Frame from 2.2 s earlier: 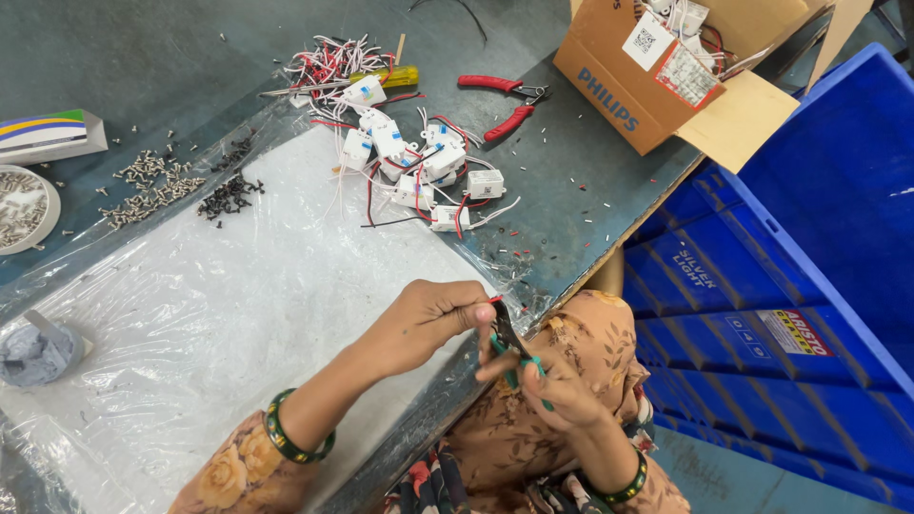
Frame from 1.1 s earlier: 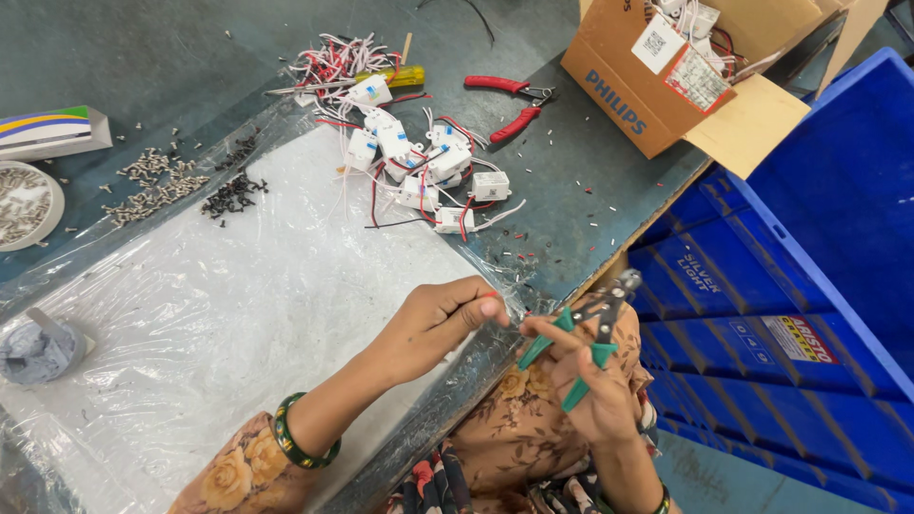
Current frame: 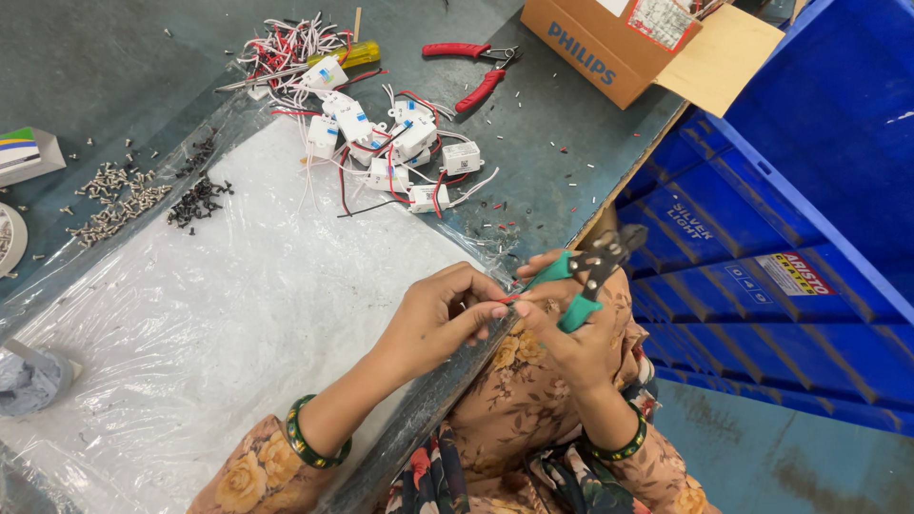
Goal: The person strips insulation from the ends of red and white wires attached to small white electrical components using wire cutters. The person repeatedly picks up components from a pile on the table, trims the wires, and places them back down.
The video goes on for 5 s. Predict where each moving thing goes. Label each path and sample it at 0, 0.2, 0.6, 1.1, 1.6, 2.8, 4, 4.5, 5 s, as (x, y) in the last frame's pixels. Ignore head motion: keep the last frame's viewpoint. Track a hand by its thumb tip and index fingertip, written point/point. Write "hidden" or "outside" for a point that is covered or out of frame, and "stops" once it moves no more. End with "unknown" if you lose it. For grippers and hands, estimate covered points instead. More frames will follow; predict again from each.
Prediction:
green-handled wire stripper: (588, 273) (602, 263) (530, 275) (522, 282) (522, 294) (513, 306) (525, 303) (516, 315) (519, 314)
white component with red and white wires: (483, 323) (459, 327) (452, 328) (457, 311) stops
left hand: (500, 309)/(498, 305) (491, 295)/(498, 294) (481, 282)/(489, 280) (476, 281)/(483, 278) (478, 285)/(483, 278) (475, 289)/(481, 295) (480, 291)/(486, 290) (476, 289)/(484, 299) (477, 286)/(485, 298)
right hand: (523, 305)/(530, 300) (548, 283)/(547, 277) (538, 298)/(523, 269) (532, 309)/(515, 287) (506, 307)/(519, 289) (509, 321)/(507, 310) (522, 319)/(528, 307) (514, 350)/(504, 362) (512, 350)/(496, 308)

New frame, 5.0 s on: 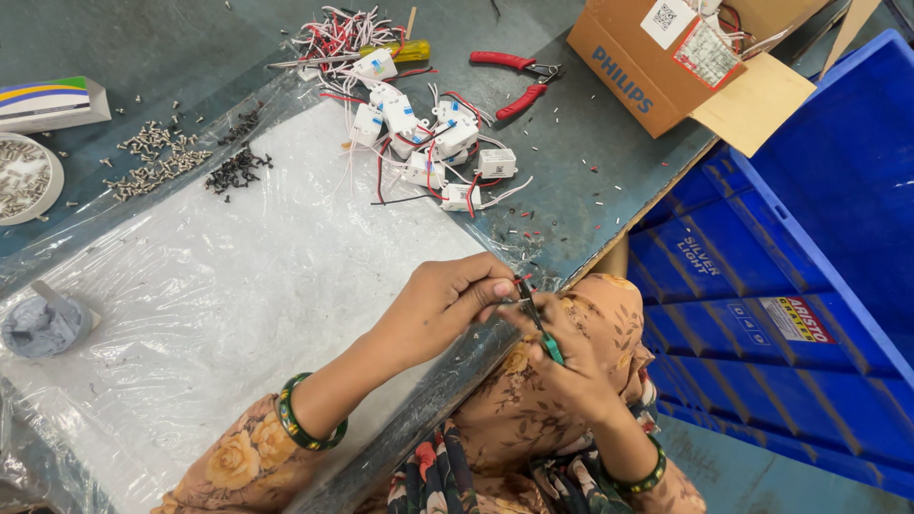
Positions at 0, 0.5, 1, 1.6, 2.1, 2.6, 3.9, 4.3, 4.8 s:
green-handled wire stripper: (537, 317) (549, 305) (549, 307) (618, 281) (600, 276) (608, 282) (599, 293) (576, 291) (543, 279)
white component with red and white wires: (486, 308) (486, 312) (486, 313) (490, 307) (483, 300) (450, 238) (477, 361) (461, 344) (450, 329)
left hand: (505, 283)/(510, 297) (510, 288)/(508, 289) (511, 291)/(517, 288) (508, 282)/(519, 285) (447, 226)/(462, 229) (465, 242)/(469, 219) (530, 325)/(524, 320) (511, 299)/(508, 292) (497, 280)/(497, 267)
right hand: (527, 351)/(514, 309) (543, 328)/(557, 313) (525, 323)/(558, 318) (633, 286)/(560, 270) (604, 296)/(551, 290) (614, 297)/(562, 300) (541, 317)/(541, 312) (544, 308)/(536, 290) (549, 309)/(539, 257)

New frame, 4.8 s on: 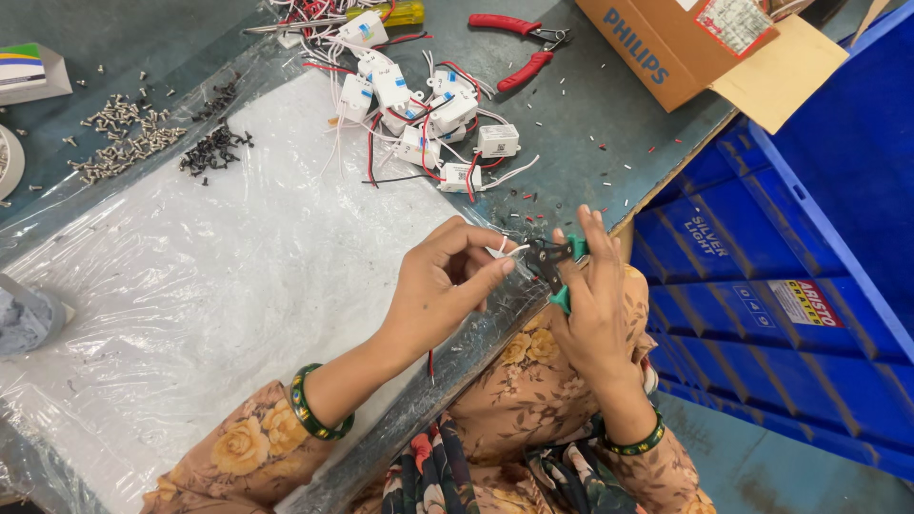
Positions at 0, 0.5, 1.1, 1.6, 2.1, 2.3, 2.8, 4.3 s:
green-handled wire stripper: (554, 264) (551, 269) (554, 280) (554, 280) (643, 254) (599, 256) (558, 270) (563, 281)
left hand: (507, 266)/(507, 251) (512, 272)/(513, 258) (509, 272)/(510, 259) (512, 273)/(512, 260) (515, 269)/(522, 259) (509, 264)/(507, 261) (507, 264)/(514, 259) (518, 276)/(520, 280)
right hand: (560, 295)/(551, 241) (561, 300)/(549, 256) (528, 298)/(555, 284) (534, 299)/(555, 290) (647, 267)/(583, 254) (587, 279)/(570, 261) (566, 290)/(559, 279) (543, 295)/(574, 286)

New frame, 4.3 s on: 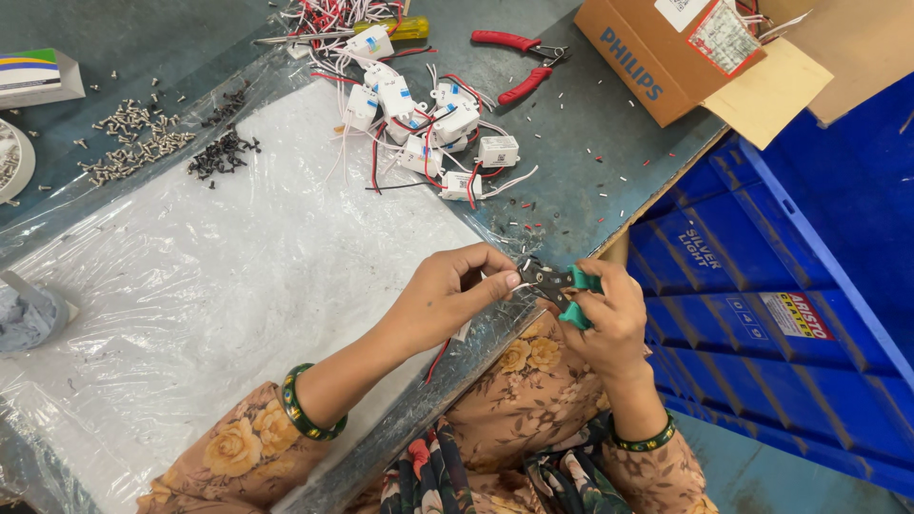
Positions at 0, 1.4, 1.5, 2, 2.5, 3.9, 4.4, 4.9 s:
green-handled wire stripper: (558, 288) (550, 294) (549, 296) (543, 297) (539, 305) (612, 293) (523, 316) (776, 243)
white component with red and white wires: (460, 330) (470, 333) (470, 333) (466, 328) (462, 333) (473, 336) (486, 331) (689, 241)
left hand: (514, 282)/(516, 286) (518, 285)/(521, 294) (516, 283)/(520, 292) (517, 281)/(516, 291) (514, 277)/(506, 289) (512, 282)/(518, 309) (510, 282)/(521, 296) (443, 240)/(469, 238)
right hand: (539, 302)/(569, 293) (550, 319)/(523, 279) (549, 319)/(522, 279) (548, 332)/(531, 299) (530, 328)/(521, 295) (613, 321)/(582, 312) (471, 362)/(491, 323) (669, 259)/(728, 223)

